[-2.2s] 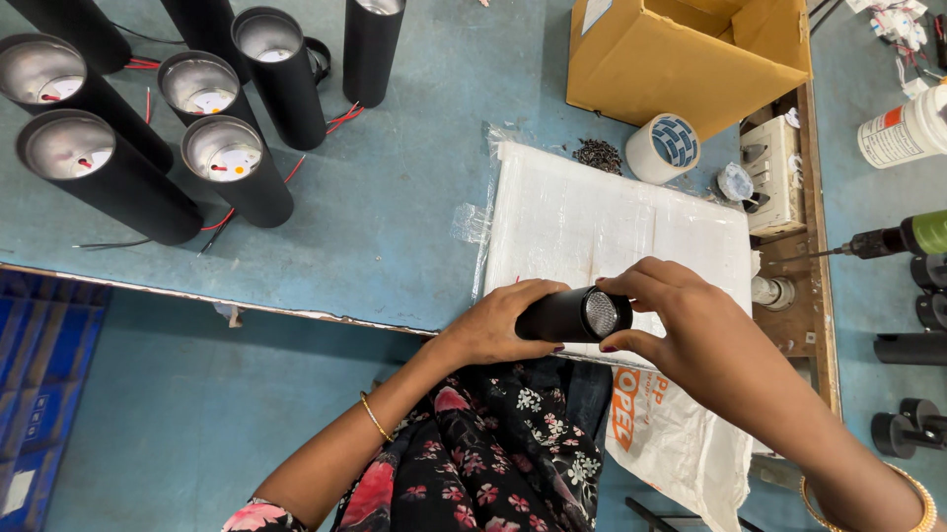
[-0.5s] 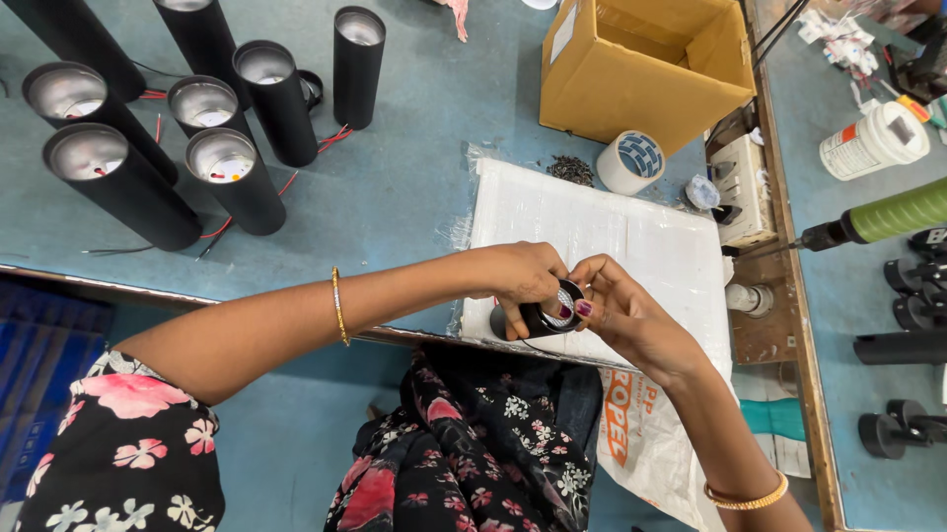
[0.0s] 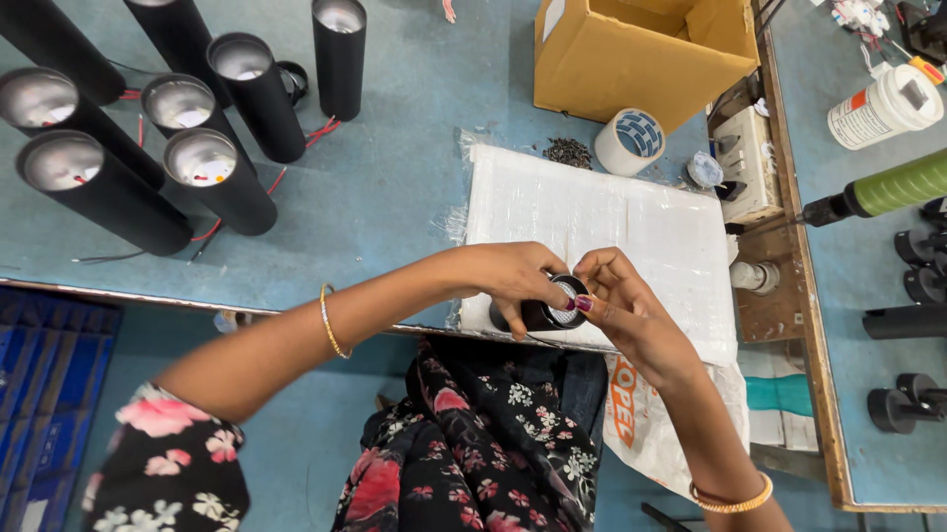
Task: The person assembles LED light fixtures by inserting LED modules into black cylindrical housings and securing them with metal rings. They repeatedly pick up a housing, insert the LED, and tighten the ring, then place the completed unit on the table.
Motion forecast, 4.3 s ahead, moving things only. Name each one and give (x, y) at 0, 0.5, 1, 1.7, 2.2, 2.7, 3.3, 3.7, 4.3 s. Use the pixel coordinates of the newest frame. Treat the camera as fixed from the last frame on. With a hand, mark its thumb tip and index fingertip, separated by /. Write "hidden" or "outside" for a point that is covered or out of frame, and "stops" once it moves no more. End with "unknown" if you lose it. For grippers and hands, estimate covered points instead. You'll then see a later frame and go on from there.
black cylindrical housing: (533, 307) (529, 307) (544, 286) (551, 293) (547, 294) (547, 295) (543, 293) (540, 294) (541, 307)
black retaining ring: (564, 300) (551, 294) (554, 274) (565, 283) (561, 283) (560, 287) (554, 284) (550, 284) (548, 298)
left hand: (566, 304)/(563, 300) (541, 279)/(550, 259) (563, 277)/(561, 274) (570, 283)/(574, 279) (545, 265)/(561, 265) (544, 275)/(554, 271) (547, 269)/(535, 272) (542, 266)/(533, 275) (544, 294)/(546, 267)
right hand: (582, 307)/(581, 270) (532, 327)/(564, 264) (562, 302)/(579, 267) (587, 266)/(594, 248) (584, 267)/(585, 259) (572, 297)/(572, 274) (573, 288)/(560, 290) (575, 281)/(562, 297) (571, 293)/(570, 310)

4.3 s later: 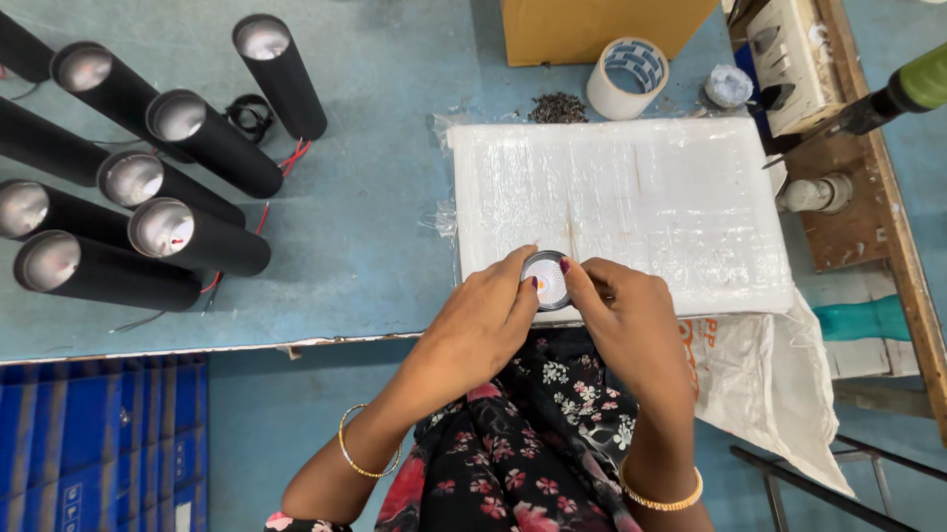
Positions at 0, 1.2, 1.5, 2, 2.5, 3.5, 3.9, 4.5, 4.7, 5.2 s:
black cylindrical housing: (545, 288) (537, 282) (430, 82) (373, 8) (375, 35) stops
black retaining ring: (547, 279) (545, 276) (419, 39) outside stops
yellow cardboard box: (610, 21) (610, 21) (610, 21) (610, 21) outside outside outside outside stops
silver faceted reflector cup: hidden hidden hidden hidden hidden hidden hidden hidden outside (548, 294)
left hand: (534, 281)/(537, 247) (563, 299)/(528, 239) (462, 81)/(419, 57) (408, 14)/outside outside (495, 19)/outside (548, 42)/outside outside outside (539, 283)/(536, 257)
right hand: (572, 269)/(578, 284) (602, 250)/(575, 261) (598, 222)/(590, 231) (594, 228)/(583, 236) (600, 213)/(590, 234) (598, 215)/(590, 234) (597, 219)/(589, 237) (598, 217)/(590, 237) (599, 220)/(589, 239) (542, 318)/(542, 265)

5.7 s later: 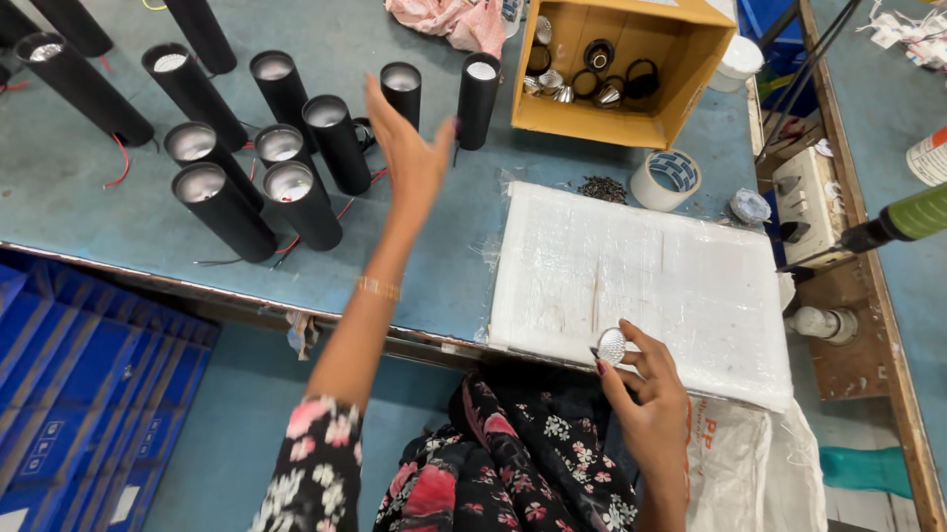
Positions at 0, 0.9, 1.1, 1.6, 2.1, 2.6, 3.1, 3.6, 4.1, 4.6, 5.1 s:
silver faceted reflector cup: (610, 347) (660, 386) (611, 375) (602, 369) stops
black cylindrical housing: (401, 95) (592, 371) (584, 374) stops
left hand: (451, 121)/(369, 78) (606, 406)/(604, 349) (598, 410)/(602, 349) (589, 413)/(599, 350) (594, 410)/(603, 354) stops
right hand: (604, 367)/(624, 324) (654, 420)/(675, 363) (609, 409)/(620, 350) (606, 401)/(599, 345) (613, 397)/(606, 363) (622, 400)/(609, 364) (612, 399)/(604, 356) (611, 401)/(611, 372) (632, 424)/(611, 385) (608, 400)/(613, 378) (613, 396)/(610, 362)

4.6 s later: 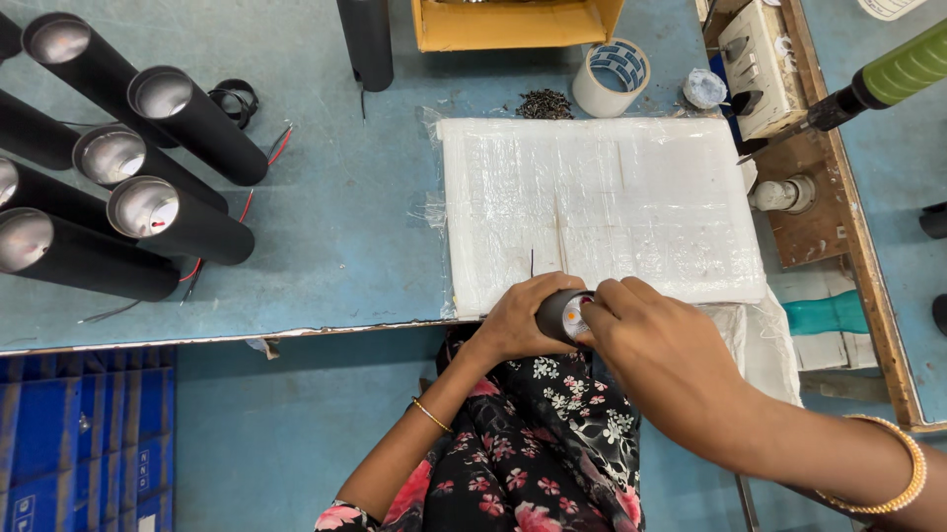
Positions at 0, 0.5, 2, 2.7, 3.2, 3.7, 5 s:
silver faceted reflector cup: (580, 316) (578, 315) (584, 306) (548, 241) (565, 240) (570, 259) (530, 263)
black cylindrical housing: (562, 315) (560, 314) (569, 306) (533, 252) (548, 252) (553, 265) (520, 271)
black retaining ring: (234, 99) (234, 99) (234, 99) (234, 99) (270, 105) (299, 110) (576, 225)
black retaining ring: hidden hidden hidden hidden hidden (292, 115) (472, 152)
left hand: (581, 351)/(581, 289) (578, 350)/(578, 288) (581, 339)/(578, 277) (558, 281)/(547, 229) (561, 286)/(556, 242) (560, 301)/(555, 251) (547, 298)/(538, 252)
right hand: (591, 345)/(592, 321) (596, 342)/(586, 306) (663, 274)/(653, 249) (549, 181)/(544, 171) (300, 121)/(259, 99) (340, 130)/(332, 121) (565, 247)/(584, 202)

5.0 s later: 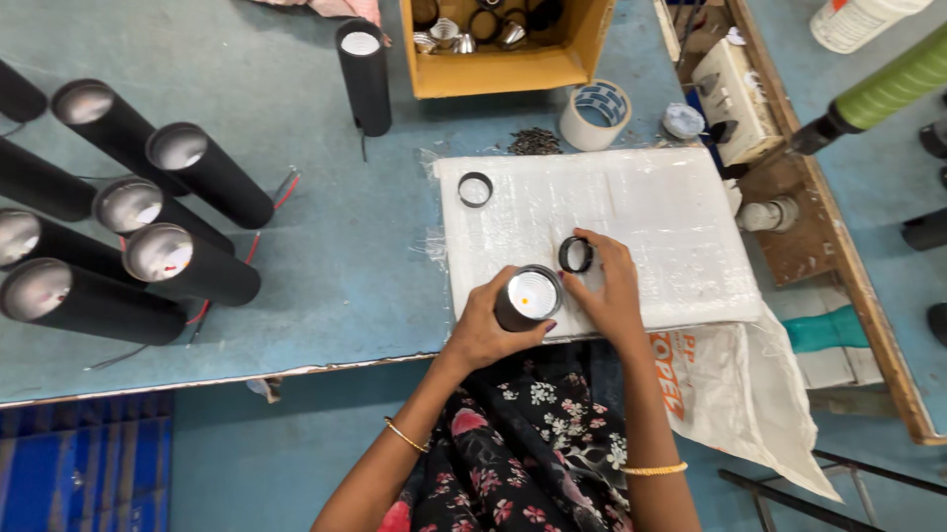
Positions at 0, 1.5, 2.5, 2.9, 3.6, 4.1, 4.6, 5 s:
black retaining ring: (576, 254) (605, 257) (542, 302) (539, 300) (533, 294) stops
right hand: (565, 276)/(580, 232) (599, 285)/(591, 234) (552, 338)/(536, 271) (550, 335)/(523, 271) (550, 328)/(511, 269) (549, 331)/(509, 274) (548, 332)/(509, 272) (555, 329)/(516, 275)

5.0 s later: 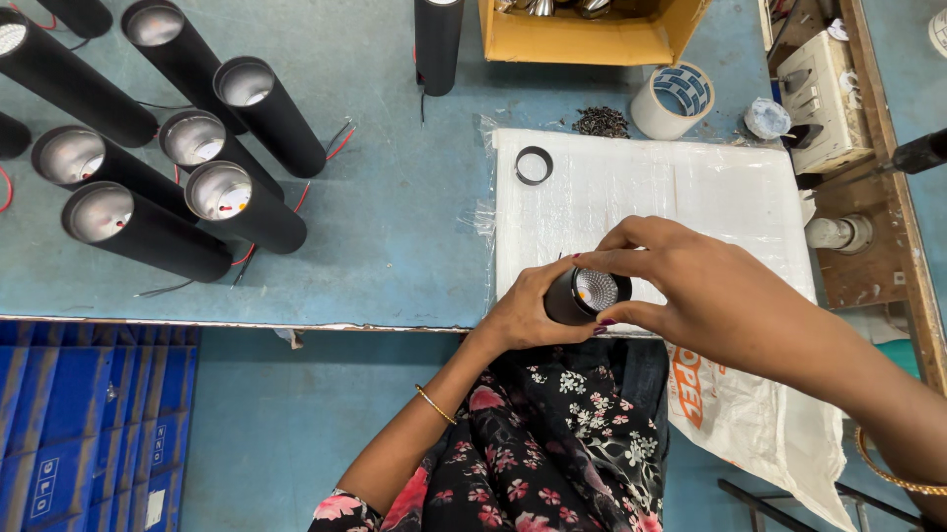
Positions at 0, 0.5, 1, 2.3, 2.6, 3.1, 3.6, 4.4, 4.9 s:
silver faceted reflector cup: (596, 288) (600, 286) (600, 288) (597, 303) (592, 311) (592, 325) (586, 328) (593, 291) (569, 269)
black cylindrical housing: (577, 294) (578, 293) (578, 294) (575, 303) (574, 308) (573, 317) (567, 322) (574, 300) (565, 274)
black retaining ring: (602, 287) (604, 283) (604, 286) (609, 313) (605, 319) (603, 325) (593, 321) (599, 294) (571, 267)
left hand: (594, 332)/(598, 262) (597, 333)/(599, 270) (596, 332)/(597, 268) (587, 338)/(594, 281) (583, 345)/(592, 285) (583, 355)/(593, 294) (585, 359)/(588, 294) (571, 331)/(574, 257) (560, 273)/(563, 242)
right hand: (607, 325)/(571, 263) (611, 316)/(577, 255) (601, 321)/(573, 256) (619, 358)/(593, 291) (613, 363)/(587, 297) (606, 366)/(579, 298) (606, 369)/(573, 305) (565, 305)/(585, 254) (527, 263)/(578, 239)

